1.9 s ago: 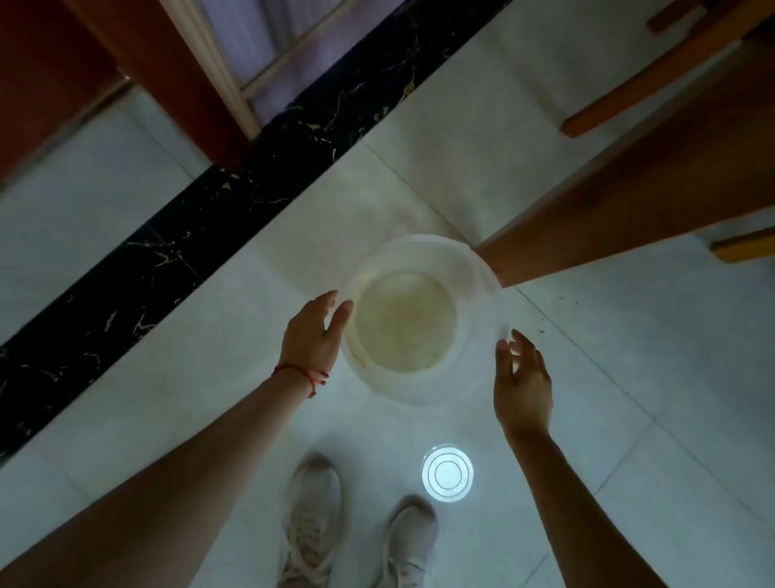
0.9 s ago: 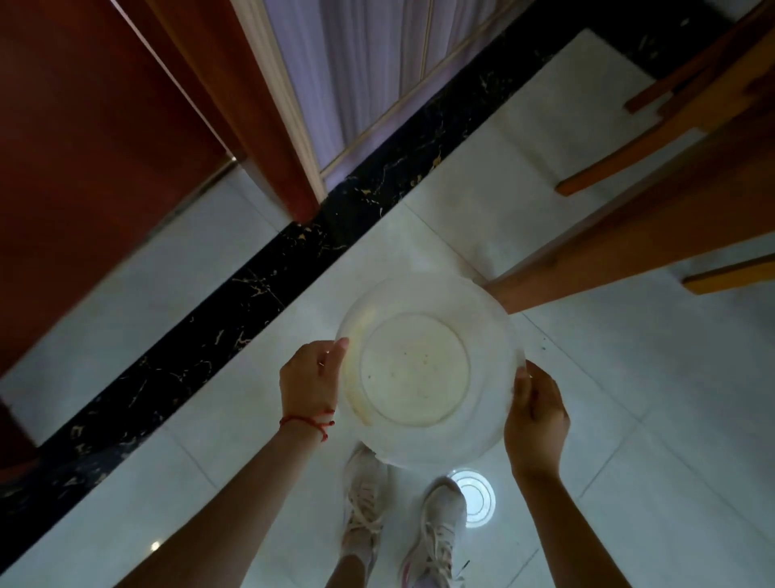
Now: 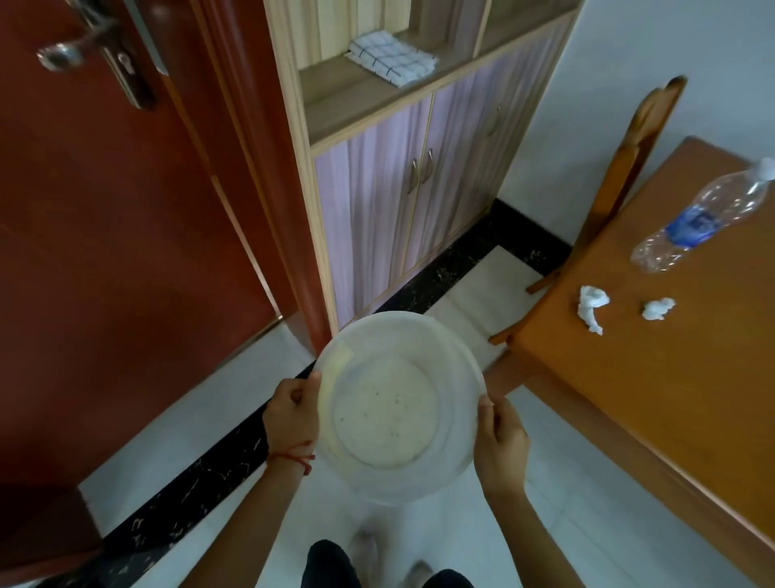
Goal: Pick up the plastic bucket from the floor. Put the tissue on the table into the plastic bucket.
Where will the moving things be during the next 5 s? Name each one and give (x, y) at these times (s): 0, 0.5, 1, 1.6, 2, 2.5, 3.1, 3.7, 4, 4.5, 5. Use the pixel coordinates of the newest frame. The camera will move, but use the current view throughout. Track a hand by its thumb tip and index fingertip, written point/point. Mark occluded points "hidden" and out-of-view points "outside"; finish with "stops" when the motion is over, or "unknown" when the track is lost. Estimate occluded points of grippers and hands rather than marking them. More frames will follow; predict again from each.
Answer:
translucent plastic bucket: (397, 407) (406, 354) (443, 278) (484, 219) (499, 212) (501, 229) (500, 234) (502, 238) (504, 238) (506, 239) (513, 227)
long crumpled white tissue: (591, 307) (591, 307) (591, 307) (591, 307) (591, 307) (583, 301) (540, 247) (501, 246) (507, 247) (509, 248) (517, 242)
small crumpled white tissue: (658, 309) (658, 309) (658, 309) (658, 309) (658, 309) (658, 309) (658, 309) (658, 309) (648, 311) (613, 274) (520, 229)
left hand: (316, 372)/(317, 387) (325, 312)/(321, 342) (376, 238)/(375, 257) (440, 176)/(434, 188) (475, 162)/(463, 180) (483, 181)/(467, 202) (481, 192)/(470, 203) (478, 192)/(464, 208) (482, 190)/(467, 210) (483, 191)/(470, 208) (488, 183)/(476, 198)
right hand: (485, 397)/(471, 399) (504, 338)/(487, 336) (525, 272)/(512, 267) (558, 239)/(546, 235) (583, 248)/(573, 251) (581, 287)/(593, 287) (540, 235)/(546, 237) (627, 267)/(653, 271) (648, 289)/(670, 290) (612, 257)/(621, 254) (546, 222)/(567, 216)

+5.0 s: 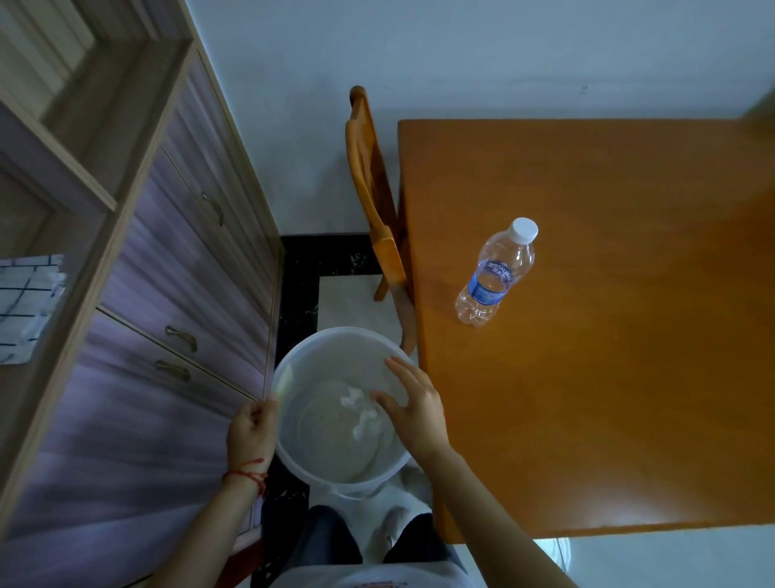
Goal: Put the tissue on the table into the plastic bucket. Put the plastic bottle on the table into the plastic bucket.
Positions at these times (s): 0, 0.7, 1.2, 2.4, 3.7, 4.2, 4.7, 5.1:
translucent plastic bucket: (345, 412) (338, 361) (343, 358) (339, 362) (302, 485) outside outside outside
long crumpled white tissue: (362, 421) (352, 375) (355, 371) hidden (341, 483) outside outside outside
small crumpled white tissue: (352, 398) (347, 354) (350, 352) hidden (340, 521) outside outside outside
clear plastic bottle with blue label: (494, 274) (494, 274) (494, 274) (336, 361) (314, 475) (345, 587) outside outside
left hand: (276, 395)/(277, 416) (283, 329)/(283, 348) (293, 320)/(290, 338) (285, 323)/(281, 342) (239, 432)/(241, 448) (294, 514)/(286, 517) outside outside
right hand: (374, 390)/(386, 356) (455, 320)/(484, 309) (482, 269)/(543, 263) (338, 338)/(373, 317) (385, 489)/(389, 476) outside outside outside

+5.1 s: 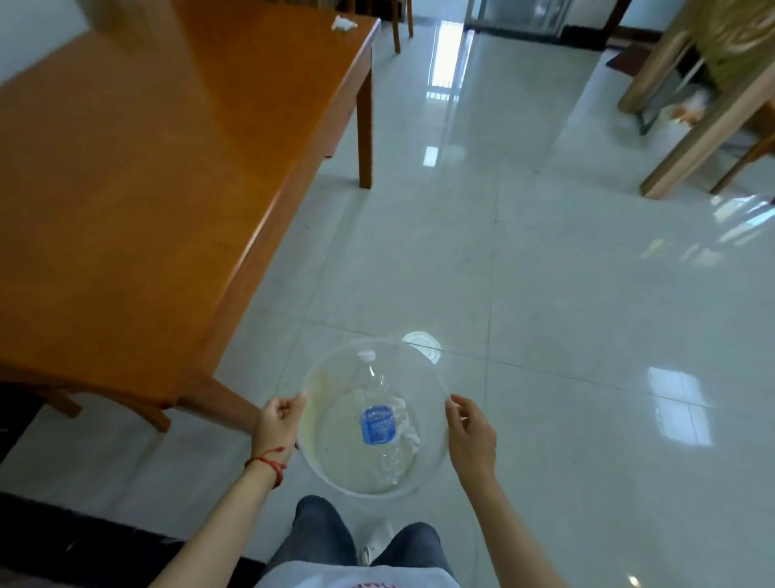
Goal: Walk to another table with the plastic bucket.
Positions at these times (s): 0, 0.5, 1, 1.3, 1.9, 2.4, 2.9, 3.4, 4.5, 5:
translucent plastic bucket: (373, 418) (426, 305) (453, 202) (472, 165) (481, 91) (479, 47) (483, 23) (454, 22) (409, 35) (407, 42)
long crumpled white tissue: (402, 418) (450, 311) (472, 210) (490, 171) (496, 95) (492, 46) (493, 19) (461, 16) (404, 29) (401, 35)
small crumpled white tissue: (411, 439) (454, 327) (476, 219) (493, 177) (500, 99) (495, 52) (499, 24) (469, 19) (413, 28) (409, 33)
clear plastic bottle with blue label: (378, 418) (426, 317) (451, 221) (468, 185) (476, 115) (475, 70) (478, 44) (451, 37) (408, 29) (410, 6)
left hand: (306, 391)/(303, 408) (372, 273)/(368, 289) (409, 177)/(403, 190) (430, 141)/(427, 153) (444, 73)/(443, 84) (447, 28)/(444, 41) (451, 15)/(451, 23) (426, 23)/(431, 27) (400, 46)/(407, 46) (405, 49)/(411, 55)
right hand: (449, 402)/(444, 399) (495, 301)/(489, 303) (511, 200)/(506, 200) (524, 159)/(518, 163) (523, 84)/(518, 85) (517, 42)/(513, 45) (511, 11)/(508, 16) (471, 5)/(467, 11) (400, 18)/(397, 25) (387, 14)/(385, 20)

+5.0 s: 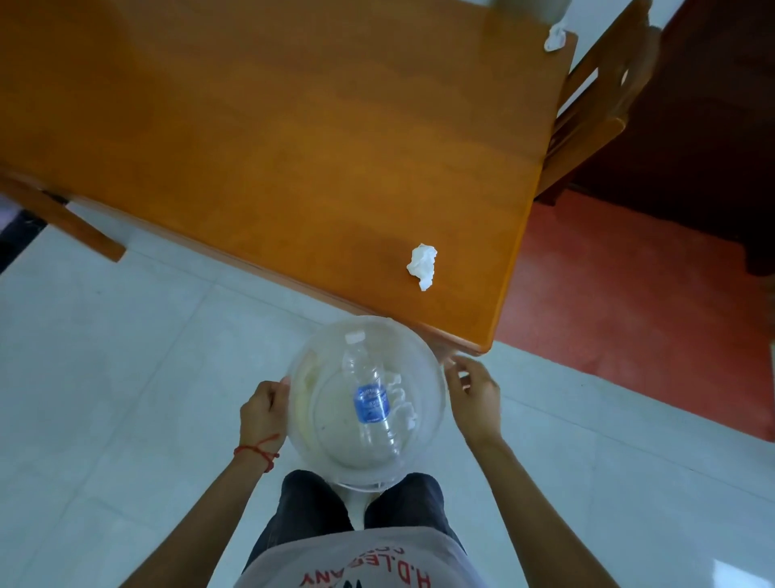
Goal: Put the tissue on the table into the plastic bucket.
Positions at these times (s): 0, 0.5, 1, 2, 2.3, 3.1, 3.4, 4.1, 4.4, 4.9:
translucent plastic bucket: (366, 402) (357, 400) (351, 401) (354, 428) (390, 463) outside outside (728, 496) (759, 411) outside
long crumpled white tissue: (397, 392) (384, 381) (376, 381) (387, 423) (424, 466) outside outside (766, 517) outside outside
small crumpled white tissue: (407, 415) (398, 405) (391, 403) (392, 453) (423, 499) outside outside (763, 546) outside outside
clear plastic bottle with blue label: (371, 398) (362, 395) (354, 395) (361, 424) (397, 461) outside outside (732, 495) (765, 410) outside
crumpled white tissue wad: (423, 265) (422, 258) (418, 273) (319, 458) (345, 479) outside outside (644, 486) (686, 420) (750, 314)
left hand: (285, 377)/(290, 394) (273, 385)/(280, 404) (268, 386)/(273, 404) (283, 385)/(283, 405) (330, 399)/(327, 413) (552, 586)/outside outside (668, 405)/(654, 422) (693, 338)/(688, 356) (741, 244)/(735, 260)
right hand: (450, 361)/(449, 358) (409, 253)/(423, 232) (417, 272)/(415, 258) (406, 415)/(428, 394) (474, 495)/(491, 476) outside outside outside outside outside

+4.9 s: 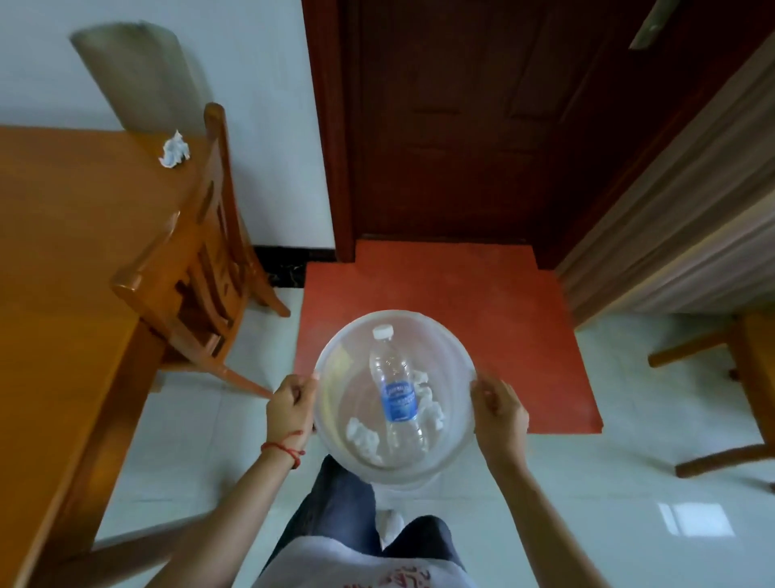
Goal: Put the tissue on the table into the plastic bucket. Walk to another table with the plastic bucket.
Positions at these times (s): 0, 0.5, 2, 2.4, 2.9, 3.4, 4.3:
translucent plastic bucket: (394, 398) (373, 238) (312, 155) (305, 154) (296, 146) stops
long crumpled white tissue: (421, 388) (396, 229) (314, 142) (301, 140) (287, 132) (281, 132) (277, 135)
small crumpled white tissue: (434, 415) (406, 244) (330, 143) (317, 138) (303, 128) (296, 128) (292, 130)
clear plastic bottle with blue label: (398, 395) (377, 236) (311, 154) (302, 152) (292, 144) (288, 143) (284, 145)
crumpled white tissue wad: (363, 440) (355, 266) (326, 178) (322, 172) (319, 159) (315, 157) (311, 159)
crumpled white tissue: (174, 150) (174, 150) (174, 150) (174, 150) (174, 150) (174, 150) (184, 131)
left hand: (315, 372)/(315, 393) (312, 220)/(313, 239) (271, 176)/(282, 187) (272, 181)/(284, 179) (273, 179)/(289, 175) (277, 182)/(289, 170) (274, 185)/(284, 174)
right hand: (476, 387)/(470, 378) (432, 229)/(429, 219) (327, 122)/(319, 122) (309, 122)/(302, 123) (271, 104)/(260, 107) (172, 113)/(154, 110) (188, 129)/(176, 128)

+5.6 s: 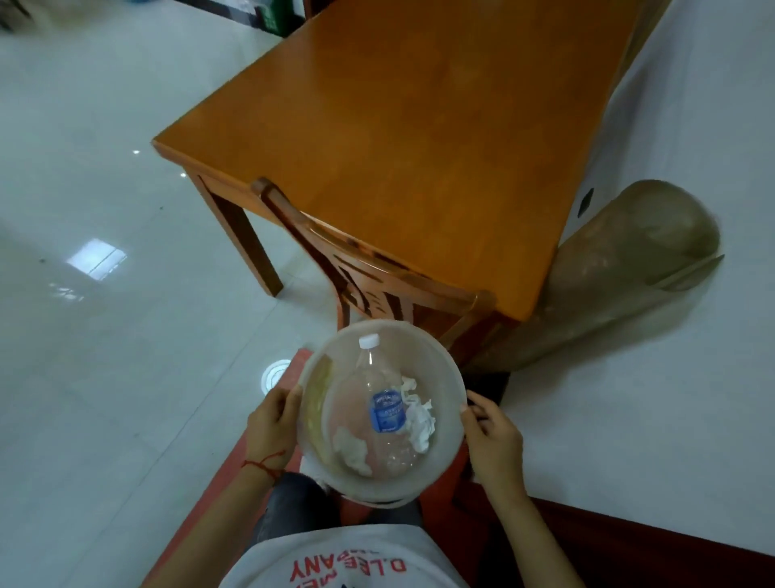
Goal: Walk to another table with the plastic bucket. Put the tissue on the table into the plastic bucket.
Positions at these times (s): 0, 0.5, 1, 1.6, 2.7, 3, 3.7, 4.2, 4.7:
translucent plastic bucket: (381, 412) (215, 420) (5, 431) outside outside outside (75, 18) outside outside
long crumpled white tissue: (409, 392) (238, 387) hidden hidden hidden hidden hidden hidden hidden
clear plastic bottle with blue label: (385, 405) (217, 410) (5, 421) outside outside outside (78, 15) outside outside
crumpled white tissue wad: (351, 450) (186, 468) outside outside outside outside (49, 22) outside outside
crumpled white tissue: (419, 424) (250, 415) (37, 413) outside outside outside (79, 15) outside outside
left hand: (301, 383)/(302, 408) (116, 421)/(122, 445) outside outside outside outside outside/(47, 9) outside outside
right hand: (461, 406)/(463, 388) (296, 379)/(300, 366) (92, 364)/(97, 351) outside outside (32, 85)/(43, 85) (111, 22)/(122, 26) outside outside

